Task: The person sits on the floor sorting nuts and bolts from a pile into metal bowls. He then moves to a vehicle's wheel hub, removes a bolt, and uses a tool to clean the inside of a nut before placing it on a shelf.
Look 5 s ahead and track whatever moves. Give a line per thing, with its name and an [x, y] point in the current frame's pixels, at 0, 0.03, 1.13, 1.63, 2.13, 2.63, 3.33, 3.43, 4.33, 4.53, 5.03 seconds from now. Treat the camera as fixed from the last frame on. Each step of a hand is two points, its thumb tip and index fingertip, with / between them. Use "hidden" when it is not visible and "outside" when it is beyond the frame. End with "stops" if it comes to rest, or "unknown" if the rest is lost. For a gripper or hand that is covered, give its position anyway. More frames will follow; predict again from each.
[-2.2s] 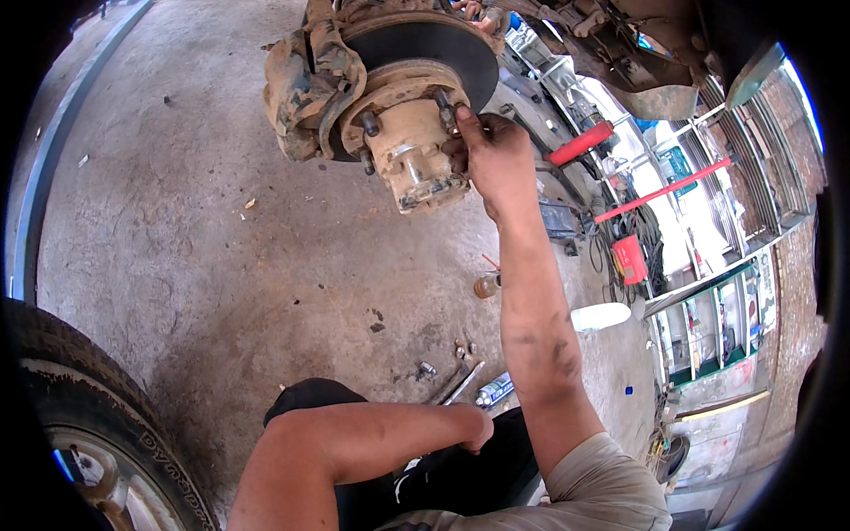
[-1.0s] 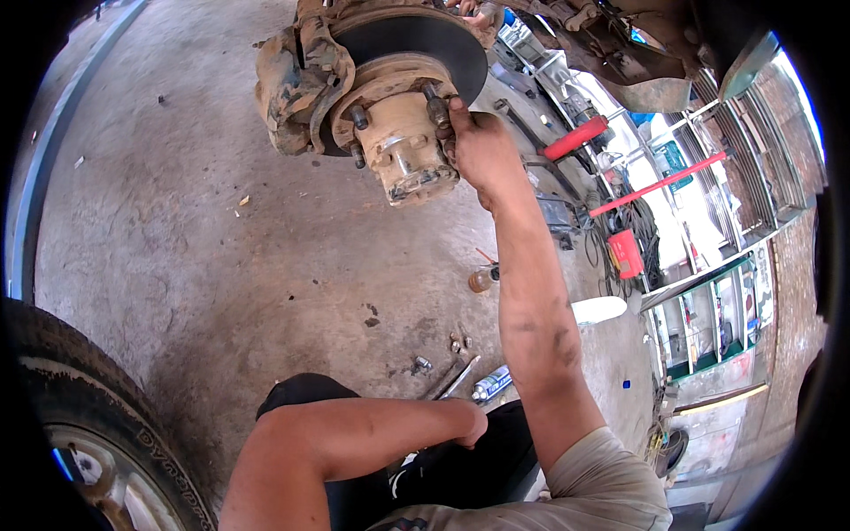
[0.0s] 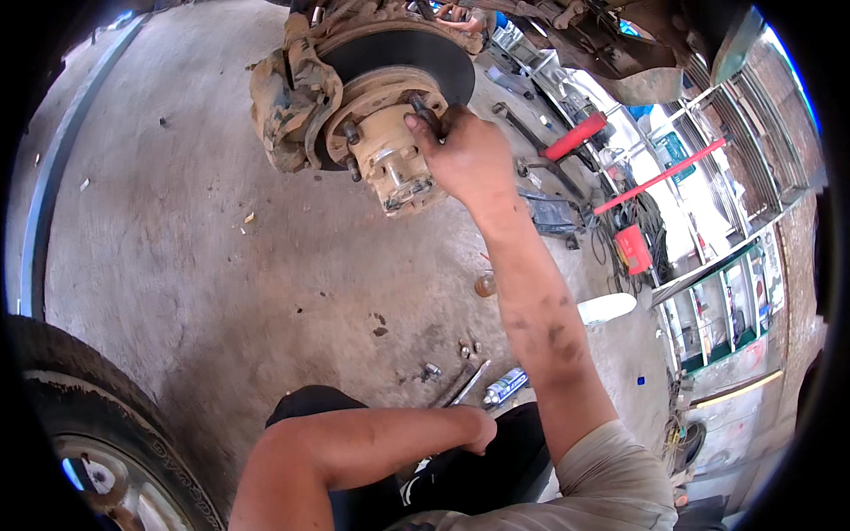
silver lug nut: [430, 121] [431, 121] [428, 121] [429, 118] [430, 119] [427, 120] [426, 120] [429, 123] [522, 272] [514, 289] [525, 292]
left hand: [481, 455]/[472, 442] [480, 456]/[471, 442] [482, 453]/[469, 441] [484, 455]/[469, 441] [483, 455]/[470, 440] [477, 453]/[469, 441] [478, 454]/[465, 440] [479, 454]/[465, 440] [511, 315]/[466, 256] [525, 330]/[485, 279] [530, 316]/[514, 286]
right hand: [424, 116]/[451, 138] [424, 116]/[450, 138] [422, 123]/[454, 138] [420, 125]/[449, 146] [420, 124]/[443, 136] [422, 132]/[450, 133] [419, 133]/[451, 123] [424, 132]/[455, 121] [507, 301]/[548, 264] [503, 317]/[540, 281] [519, 308]/[556, 289]

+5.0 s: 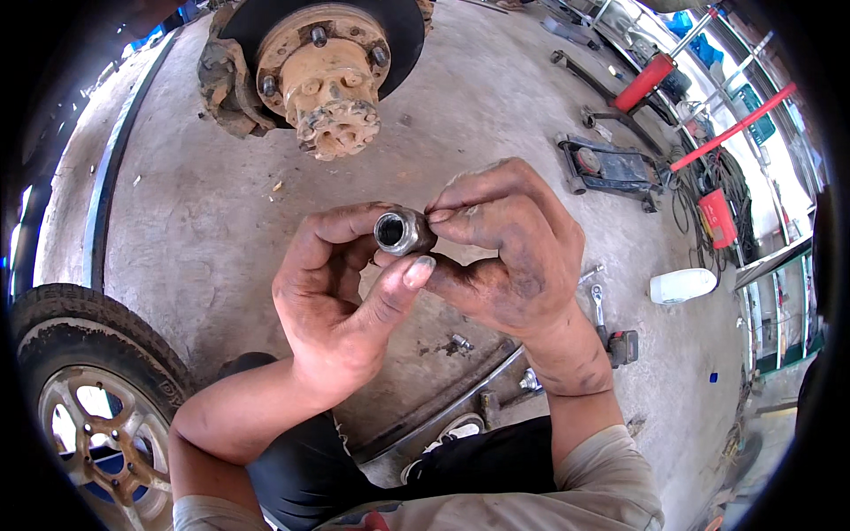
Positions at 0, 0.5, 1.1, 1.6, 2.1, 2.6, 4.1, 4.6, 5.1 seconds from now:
silver lug nut: [402, 232] [406, 238] [402, 238] [389, 228] [406, 246] [402, 244] hidden [401, 308] [382, 500]
left hand: [419, 275]/[384, 222] [415, 288]/[393, 205] [417, 281]/[390, 201] [411, 269]/[378, 200] [419, 290]/[381, 227] [420, 284]/[382, 222] [378, 264]/[394, 230] [407, 312]/[402, 312] [401, 509]/[394, 503]
right hand: [414, 260]/[448, 227] [418, 257]/[445, 237] [407, 256]/[436, 240] [442, 258]/[438, 221] [444, 284]/[444, 217] [442, 273]/[441, 226] [471, 191]/[479, 159] [394, 168]/[391, 172] [497, 495]/[494, 492]

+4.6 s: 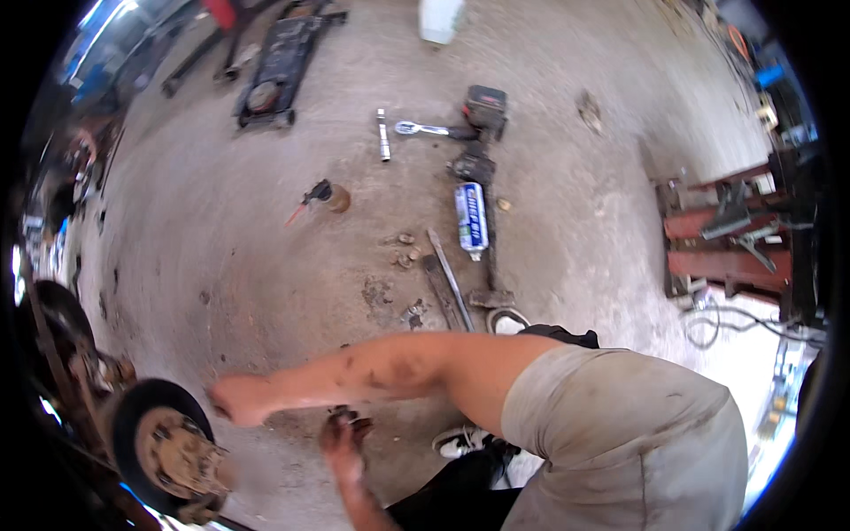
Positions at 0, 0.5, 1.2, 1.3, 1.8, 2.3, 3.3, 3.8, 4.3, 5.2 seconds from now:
silver lug nut: [344, 417] [509, 466] [498, 126] outside hidden hidden hidden [80, 52] hidden hidden
left hand: [346, 420]/[350, 411] [526, 455]/[522, 452] [416, 388]/[384, 388] [454, 318]/[412, 312] unknown
right hand: [234, 414]/[237, 411] [580, 330]/[577, 327] [742, 313]/[736, 320] [754, 240]/[747, 252] outside outside outside [111, 18]/[112, 19] [112, 55]/[116, 53] [66, 125]/[69, 123]

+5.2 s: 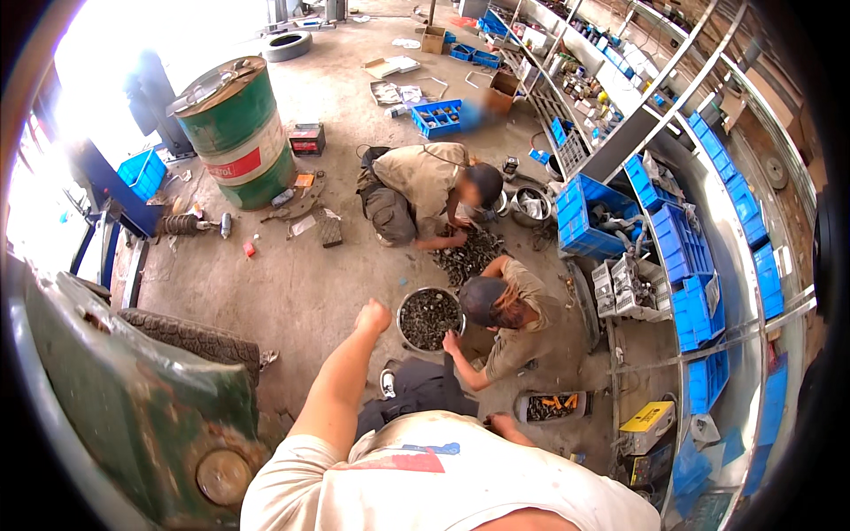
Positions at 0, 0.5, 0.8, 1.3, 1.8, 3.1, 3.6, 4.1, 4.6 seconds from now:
silver lug nut: hidden hidden hidden hidden [276, 170] [298, 143] [299, 66] [268, 44] [253, 41]
silver lug nut: hidden hidden hidden hidden hidden [328, 102] [316, 36] [283, 29] [267, 35]
left hand: [395, 314]/[382, 308] [327, 293]/[323, 295] [260, 292]/[254, 298] [264, 220]/[259, 230] [281, 168]/[276, 169] [299, 141]/[295, 145] [302, 65]/[299, 66] [271, 42]/[268, 45] [258, 41]/[250, 40]
right hand: [487, 421]/[486, 424] [434, 310]/[435, 315] [400, 218]/[401, 223] [412, 232]/[415, 234] [341, 151]/[347, 154] [325, 103]/[330, 101] [312, 38]/[318, 33] [281, 33]/[285, 25] [266, 39]/[265, 32]

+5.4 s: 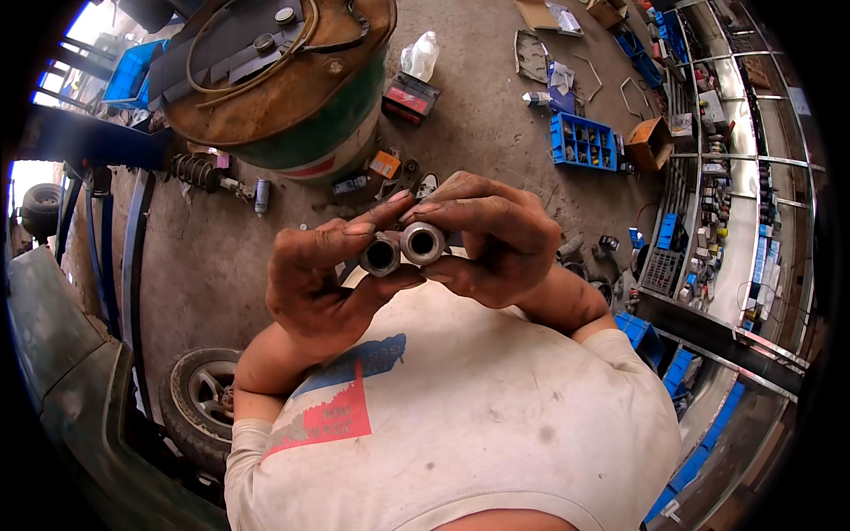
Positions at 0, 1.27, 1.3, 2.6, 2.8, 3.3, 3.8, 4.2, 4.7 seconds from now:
silver lug nut: [381, 255] [504, 72] [514, 65] hidden hidden hidden hidden hidden [660, 28]
silver lug nut: [422, 243] [433, 153] [433, 153] hidden hidden hidden hidden hidden hidden
left hand: [411, 283]/[358, 234] [515, 85]/[493, 62] [527, 79]/[506, 56] [525, 57]/[522, 61] [544, 36]/[538, 39] [556, 30]/[549, 27] [570, 17]/[561, 12] [587, 21]/[578, 16] [662, 32]/[659, 31]
right hand: [422, 272]/[422, 210] [433, 144]/[440, 144] [440, 147]/[446, 148] [556, 189]/[554, 194] [585, 145]/[583, 152] [582, 162]/[579, 163] [644, 100]/[642, 100] [620, 119]/[620, 123] [684, 82]/[682, 82]

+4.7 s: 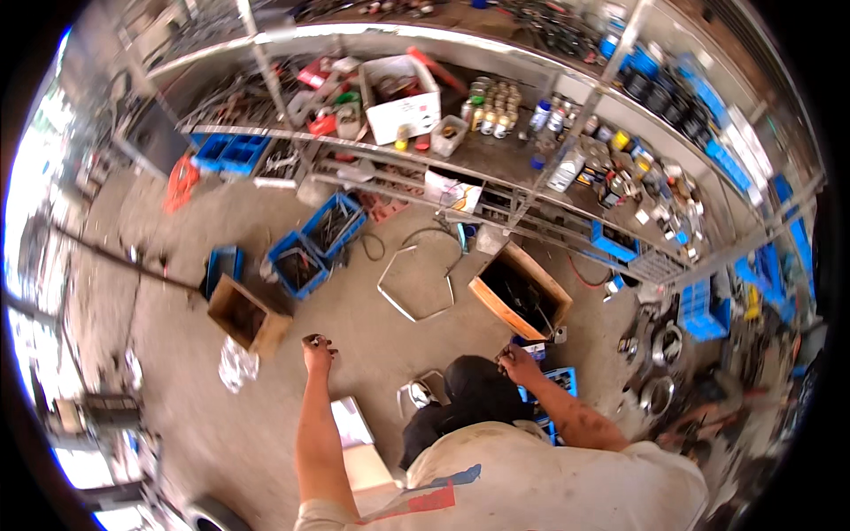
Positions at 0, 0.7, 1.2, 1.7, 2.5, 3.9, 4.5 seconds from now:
silver lug nut: [315, 342] [338, 237] [356, 172] [371, 122] [424, 98] [362, 503] [356, 504]
black-handled screwdriver: hidden hidden hidden outside [388, 123] [315, 485] [322, 478]
left hand: [324, 341]/[319, 340] [328, 329]/[323, 332] [365, 172]/[358, 173] [376, 121]/[379, 128] [435, 81]/[432, 99] [362, 526]/[360, 506] outside/[356, 506]
right hand: [502, 360]/[503, 363] [469, 204]/[476, 201] [400, 5]/[401, 1] outside [381, 116]/[383, 123] [300, 468]/[309, 483] [295, 454]/[315, 478]

